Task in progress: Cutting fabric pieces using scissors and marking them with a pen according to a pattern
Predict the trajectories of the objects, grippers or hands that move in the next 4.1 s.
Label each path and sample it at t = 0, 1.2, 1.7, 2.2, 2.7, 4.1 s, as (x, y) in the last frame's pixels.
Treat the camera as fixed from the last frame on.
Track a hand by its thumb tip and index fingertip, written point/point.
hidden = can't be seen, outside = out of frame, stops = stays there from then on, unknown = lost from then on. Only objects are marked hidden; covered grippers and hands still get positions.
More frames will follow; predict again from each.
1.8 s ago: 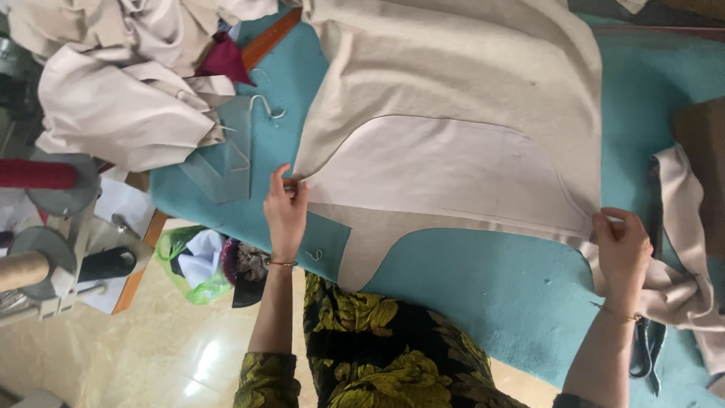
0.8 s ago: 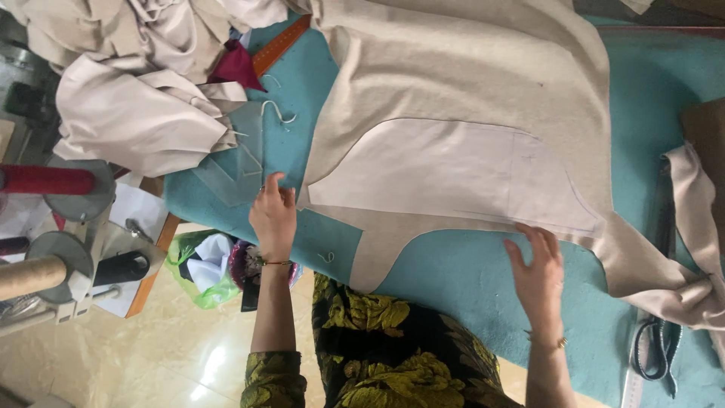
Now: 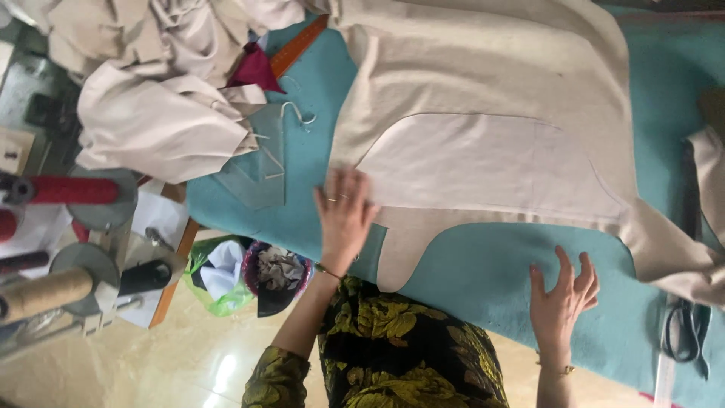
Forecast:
pale pink fabric pattern piece: (487, 165) (563, 323) (582, 236) (520, 217) (534, 210) (513, 212)
left hand: (382, 202)/(368, 173) (543, 231)/(582, 279) (525, 123)/(578, 129) (483, 102)/(479, 106) (516, 55)/(489, 73) (579, 364)/(607, 328)
right hand: (531, 269)/(555, 250) (521, 390)/(515, 359) (607, 358)/(604, 330) (586, 305)/(588, 282) (606, 351)/(603, 350) (660, 383)/(691, 364)

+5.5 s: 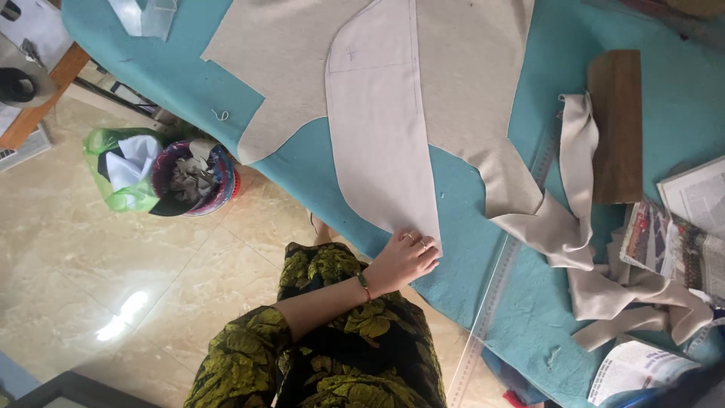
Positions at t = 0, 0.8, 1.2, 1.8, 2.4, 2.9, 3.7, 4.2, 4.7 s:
pale pink fabric pattern piece: (383, 125) (381, 131) (379, 129) (378, 128) (376, 125) (375, 123) (372, 117) stops
large black-handled scissors: hidden (452, 294) (452, 286) (442, 264) (436, 249) (429, 224) (427, 224) (427, 209) (432, 238)
left hand: (437, 256)/(431, 253) (434, 254)/(434, 252) (434, 253)/(433, 251) (433, 255)/(432, 251) (430, 256)/(429, 251) (427, 259)/(428, 251) (421, 254)/(420, 250) (410, 249)/(414, 248) (407, 247)/(413, 246)

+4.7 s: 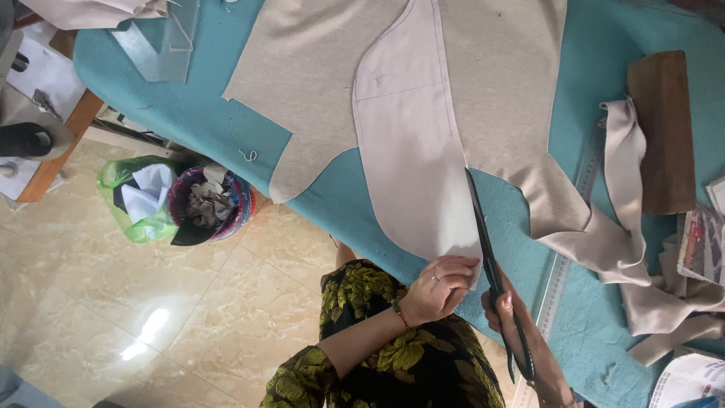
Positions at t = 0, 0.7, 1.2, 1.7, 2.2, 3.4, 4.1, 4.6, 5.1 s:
large black-handled scissors: (495, 278) (482, 244) (480, 247) (474, 229) (470, 226) (552, 299) (556, 309) (553, 302) (559, 304)
left hand: (467, 287)/(471, 283) (468, 287)/(470, 284) (466, 286)/(467, 284) (466, 290)/(469, 285) (468, 290)/(468, 285) (488, 293)/(486, 277) (457, 243)/(451, 236) (462, 262)/(456, 261) (485, 242)/(483, 234)
right hand: (503, 294)/(485, 256) (480, 257)/(478, 227) (476, 253)/(473, 225) (473, 238)/(472, 209) (472, 226)/(467, 196) (561, 308)/(536, 291) (566, 320)/(537, 314) (566, 314)/(535, 300) (569, 320)/(536, 300)

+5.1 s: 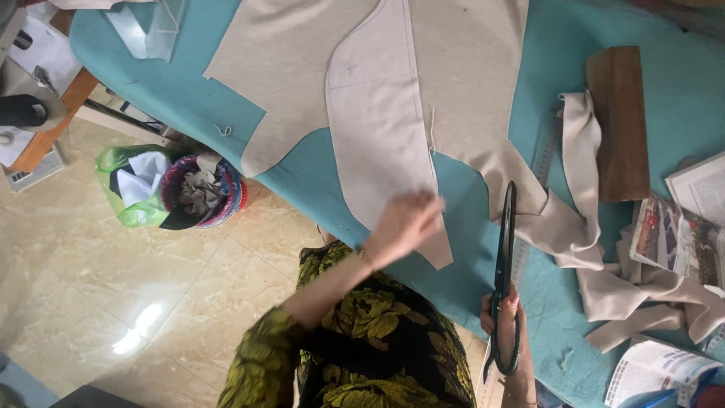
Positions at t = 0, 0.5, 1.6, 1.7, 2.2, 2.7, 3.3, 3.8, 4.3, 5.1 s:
pale pink fabric pattern piece: (381, 134) (381, 134) (383, 138) (381, 138) (384, 131) (400, 37) (414, 87) outside (365, 62) (363, 66)
large black-handled scissors: (504, 278) (514, 292) (541, 238) stops
thin fabric trimming: (433, 156) hidden (491, 320) stops
left hand: (440, 219)/(438, 211) (466, 217)/(466, 226) (343, 181)/(342, 186) (339, 177)/(341, 177) (363, 173)/(348, 179) (287, 8)/(312, 20) (296, 65)/(292, 60) outside (235, 38)/(229, 21) (226, 39)/(222, 23)
right hand: (513, 294)/(490, 279) (515, 307)/(506, 294) (508, 259)/(527, 228) (474, 226)/(484, 199) (392, 63)/(408, 60) (499, 38)/(496, 33) (516, 131)/(507, 131) (556, 69)/(555, 75) (477, 123)/(494, 122) (491, 132)/(500, 129)

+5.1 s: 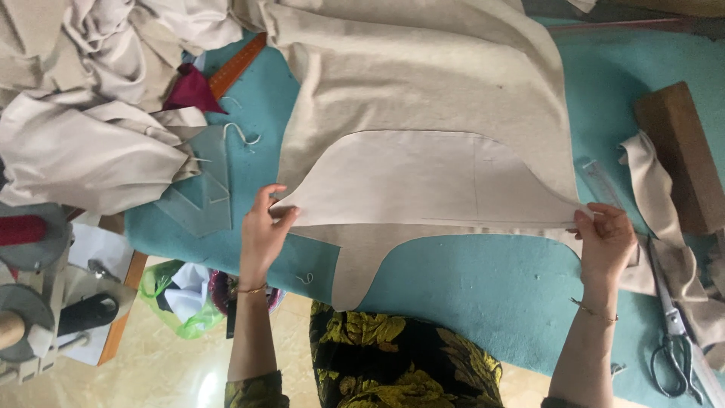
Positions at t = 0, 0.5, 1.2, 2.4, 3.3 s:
pale pink fabric pattern piece: (428, 181) (426, 184) (423, 183) (459, 162) (432, 184)
left hand: (299, 208)/(286, 190) (296, 213)/(282, 196) (282, 210)/(269, 198) (261, 148)/(242, 134) (285, 213)/(276, 200)
right hand: (578, 213)/(587, 209) (565, 223)/(572, 215) (558, 219)/(568, 210) (659, 155)/(672, 148) (573, 221)/(576, 216)

